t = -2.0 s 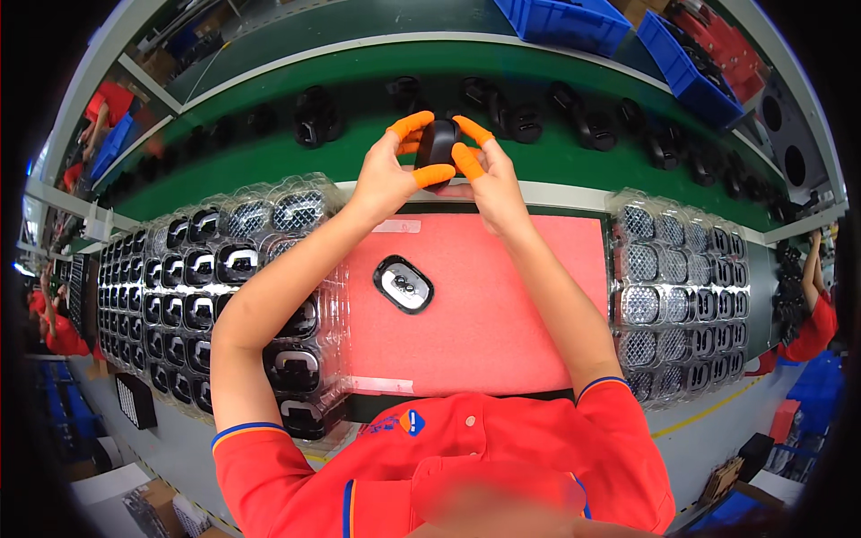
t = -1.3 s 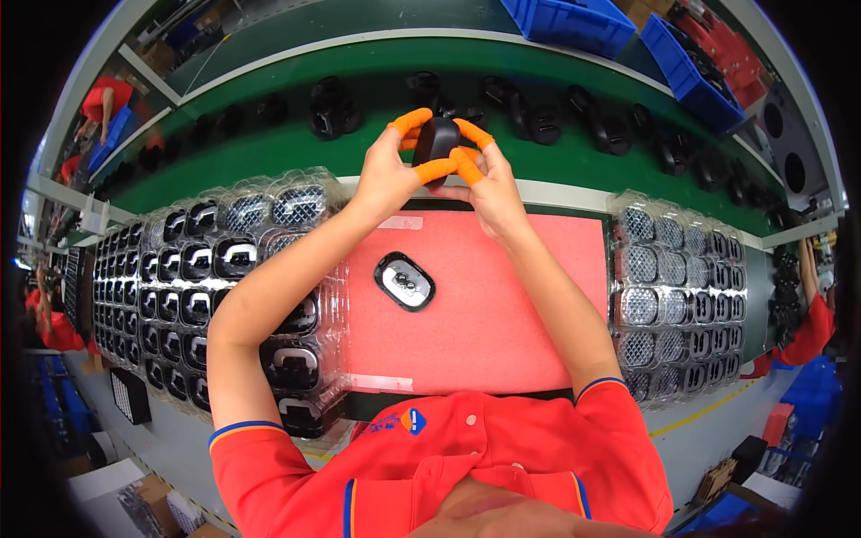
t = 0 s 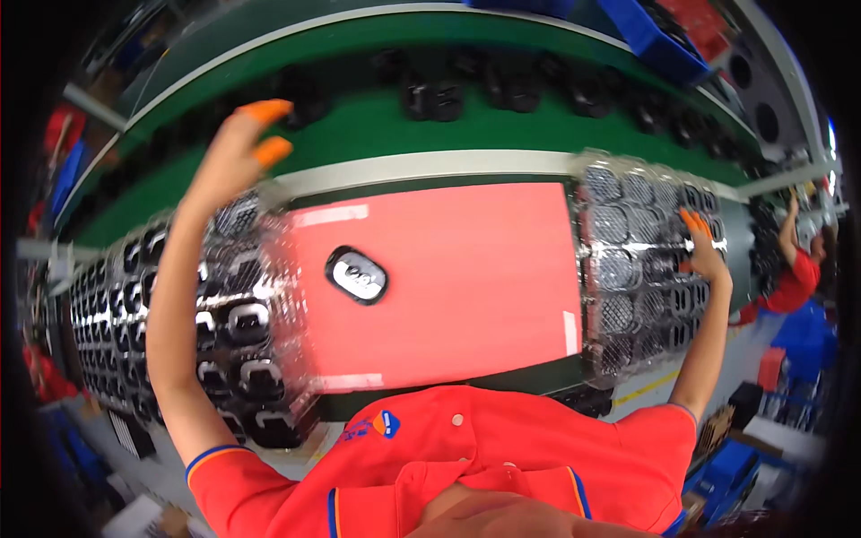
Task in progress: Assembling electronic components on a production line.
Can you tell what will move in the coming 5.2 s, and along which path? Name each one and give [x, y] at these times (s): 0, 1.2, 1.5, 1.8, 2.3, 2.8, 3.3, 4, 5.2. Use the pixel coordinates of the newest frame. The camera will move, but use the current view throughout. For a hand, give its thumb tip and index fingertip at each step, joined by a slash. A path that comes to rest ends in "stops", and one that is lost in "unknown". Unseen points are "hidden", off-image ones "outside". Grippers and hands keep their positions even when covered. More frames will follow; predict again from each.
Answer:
glossy black case lid: [357, 274] [386, 174] [387, 171] [385, 179] [280, 110] [216, 136] [295, 119] stops
black earbud case base: [689, 231] [411, 162] [414, 160] [414, 165] [322, 107] [236, 130] [318, 115] stops
glossy black case lid: hidden hidden hidden hidden hidden hidden hidden [202, 290] [423, 166]
black earbud case base: hidden hidden hidden hidden hidden hidden hidden [698, 262] [447, 163]
left hand: [275, 149]/[281, 110] [396, 186]/[370, 150] [402, 201]/[371, 150] [399, 207]/[372, 150] [252, 98]/[272, 84] [214, 120]/[211, 120] [209, 246]/[195, 201] [116, 261]/[129, 242] [435, 203]/[403, 136]
right hand: [689, 264]/[682, 214] [411, 176]/[411, 131] [411, 188]/[415, 136] [410, 191]/[412, 137] [560, 353]/[515, 322] outside/[605, 517] outside [687, 296]/[687, 273] [438, 196]/[440, 139]

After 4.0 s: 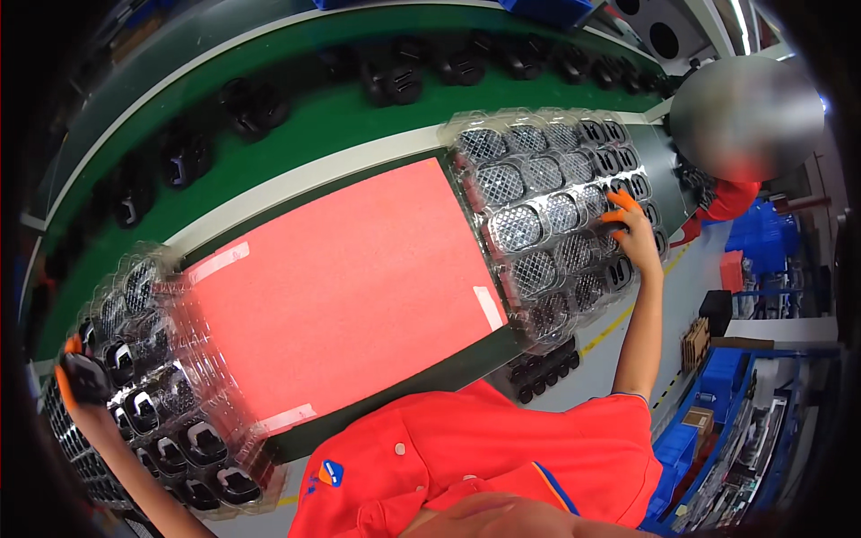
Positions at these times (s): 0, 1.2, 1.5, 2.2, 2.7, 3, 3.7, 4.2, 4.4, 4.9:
glossy black case lid: [86, 378] [292, 188] [294, 187] [264, 186] [91, 197] [103, 225] [99, 241] stops
black earbud case base: [620, 196] [319, 176] [321, 175] [314, 172] [105, 187] [119, 212] [115, 226] stops
glossy black case lid: hidden hidden hidden hidden hidden hidden [93, 336] [62, 345] [95, 240] [298, 193]
black earbud case base: hidden hidden hidden hidden hidden [621, 251] [623, 151] [361, 141] [328, 161] [324, 182]
left hand: [64, 366]/[69, 344] [298, 223]/[255, 167] [305, 231]/[251, 166] [259, 215]/[238, 165] [113, 167]/[120, 162] [112, 209]/[112, 206] [88, 334]/[68, 327] [47, 327]/[54, 321] [68, 243]/[96, 213] [298, 217]/[264, 173]
right hand: [613, 234]/[605, 210] [298, 215]/[293, 157] [302, 218]/[291, 155] [308, 189]/[299, 143] [581, 89]/[559, 73] [633, 261]/[637, 234] [622, 165]/[619, 143] [374, 124]/[341, 124] [330, 151]/[305, 136] [308, 206]/[299, 159]

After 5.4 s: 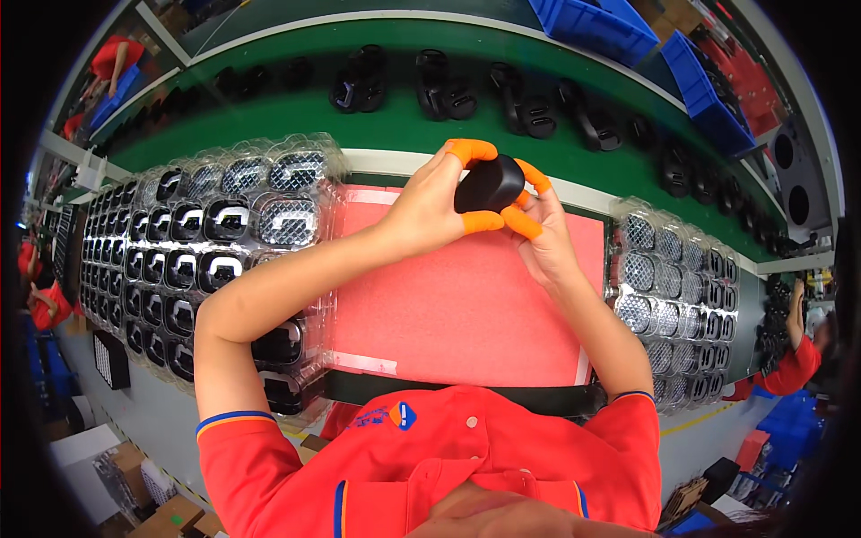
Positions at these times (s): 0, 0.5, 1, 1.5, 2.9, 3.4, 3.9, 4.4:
glossy black case lid: [486, 186] [395, 95] [218, 102] [333, 102] [333, 102] [333, 102] [333, 102] hidden
black earbud case base: [509, 187] [432, 102] [239, 98] [360, 97] stops
glossy black case lid: hidden hidden hidden hidden [338, 42] [442, 94] [443, 90] [417, 82]
black earbud case base: hidden hidden [731, 322] [722, 312] [485, 84] [457, 102] stops
left hand: [493, 219]/[487, 151] [378, 70]/[387, 69] [259, 98]/[261, 92] [214, 147]/[213, 128] [345, 33]/[355, 31] [446, 100]/[424, 68] [448, 115]/[450, 64] [411, 70]/[424, 54]
right hand: [504, 214]/[515, 164] [601, 178]/[585, 153] [731, 334]/[738, 319] [720, 325]/[725, 298] [516, 77]/[494, 68] [465, 102]/[467, 76] [461, 105]/[462, 81] [480, 104]/[473, 88]

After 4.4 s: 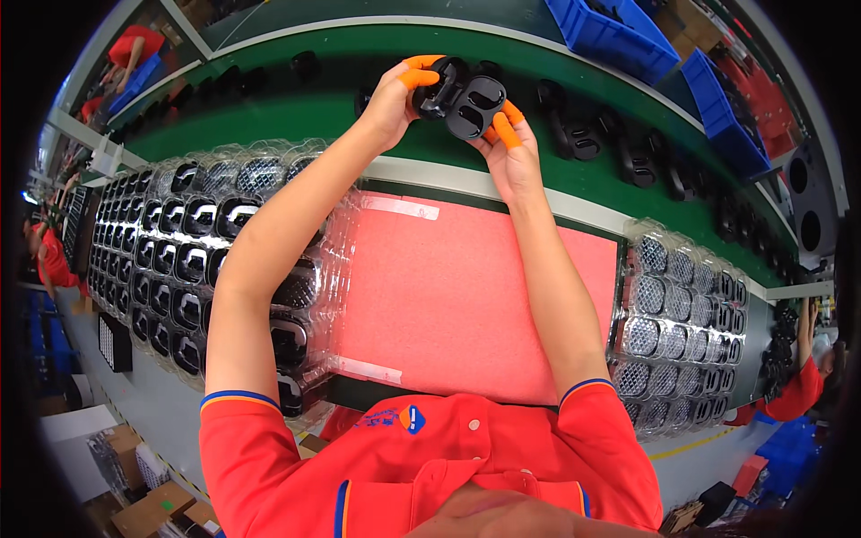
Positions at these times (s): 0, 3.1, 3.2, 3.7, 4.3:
glossy black case lid: [437, 89] [344, 89] stops
black earbud case base: [476, 108] [353, 100] stops
left hand: [432, 76]/[446, 61] [355, 30]/[357, 13] [448, 61]/[451, 48] [474, 138]/[472, 129] [454, 169]/[447, 160]
right hand: [499, 114]/[493, 98] [583, 98]/[578, 11] [425, 114]/[437, 58] [424, 154]/[421, 124] [438, 152]/[456, 99]

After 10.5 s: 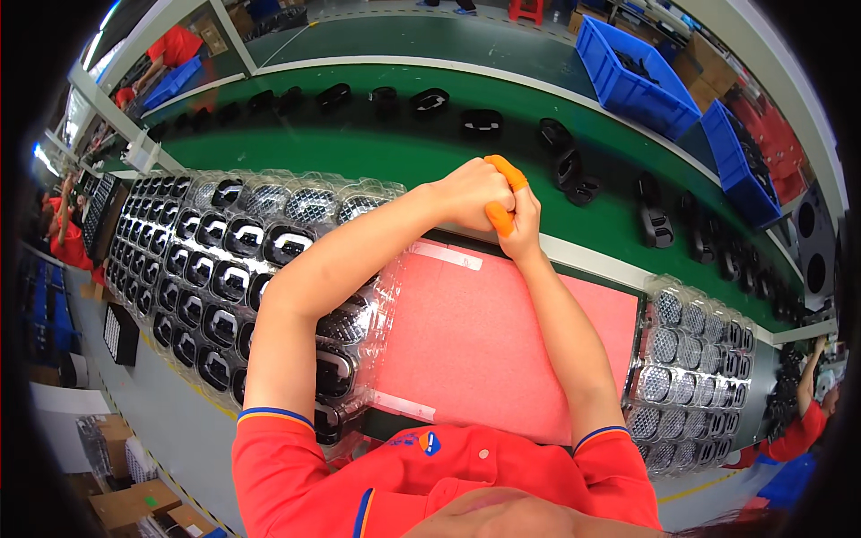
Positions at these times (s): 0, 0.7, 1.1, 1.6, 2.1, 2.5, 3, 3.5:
left hand: [494, 217]/[490, 211] [495, 216]/[491, 209] [503, 218]/[497, 212] [501, 217]/[498, 211] [499, 217]/[494, 211] [494, 213]/[489, 208] [505, 208]/[497, 200] [505, 220]/[511, 201]
right hand: [483, 202]/[498, 163] [483, 200]/[497, 163] [492, 199]/[503, 165] [494, 197]/[504, 162] [489, 199]/[501, 165] [482, 195]/[492, 164] [494, 191]/[502, 159] [535, 149]/[542, 132]

